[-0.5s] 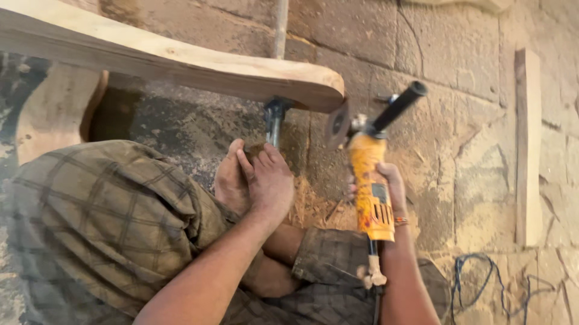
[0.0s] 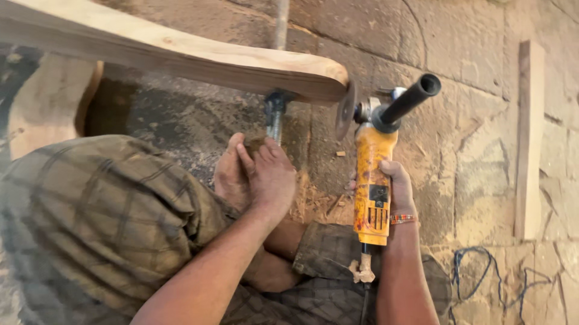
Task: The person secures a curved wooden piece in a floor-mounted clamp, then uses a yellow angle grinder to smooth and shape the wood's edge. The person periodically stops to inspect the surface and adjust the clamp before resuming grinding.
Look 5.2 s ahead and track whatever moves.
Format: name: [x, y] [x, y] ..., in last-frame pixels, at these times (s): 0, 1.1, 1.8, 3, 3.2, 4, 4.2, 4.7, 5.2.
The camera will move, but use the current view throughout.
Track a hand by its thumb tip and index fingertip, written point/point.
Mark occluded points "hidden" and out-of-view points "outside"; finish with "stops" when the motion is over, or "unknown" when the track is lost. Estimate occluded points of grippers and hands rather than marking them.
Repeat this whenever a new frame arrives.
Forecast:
yellow angle grinder: [374, 172] [451, 190] [449, 222] [461, 244] [438, 235] [428, 227] stops
long curved wooden piece: [154, 47] [154, 47] [154, 47] [154, 47] [154, 47] [154, 47] [154, 47] [154, 47] [127, 40]
left hand: [276, 164]/[265, 141] [375, 246]/[397, 238] [432, 235]/[401, 191] [237, 170]/[227, 136] [230, 172]/[215, 138] [197, 85]/[178, 35] [225, 85]/[212, 35] [234, 90]/[221, 38] [201, 73]/[184, 37]
right hand: [384, 163]/[358, 155] [442, 180]/[414, 150] [429, 197]/[418, 169] [459, 238]/[439, 222] [439, 234]/[417, 220] [445, 228]/[438, 229] [451, 148]/[455, 137] [296, 102]/[320, 62] [264, 170]/[262, 172]

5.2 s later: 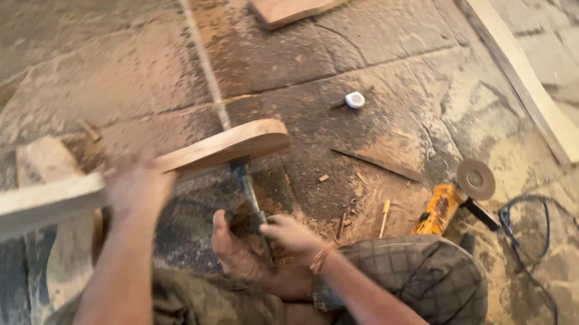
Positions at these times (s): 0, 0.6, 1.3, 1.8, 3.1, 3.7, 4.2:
flat metal file: [378, 163] [378, 163] [373, 166] [371, 170] [418, 143] [366, 174] [360, 176]
long curved wooden piece: [95, 194] [103, 172] [122, 165] stops
long metal bar clamp: [239, 168] [252, 143] stops
left hand: [177, 175]/[153, 155] [170, 162]/[144, 140] [186, 184]/[160, 146] [197, 179]/[170, 143] [202, 163]/[173, 130] [201, 168]/[169, 136] [201, 167]/[168, 137]
right hand: [267, 225]/[267, 226] [268, 203]/[271, 191] [365, 152]/[371, 168] [370, 163]/[369, 165] [409, 124]/[401, 136] [375, 150]/[359, 174] [354, 157]/[352, 169]

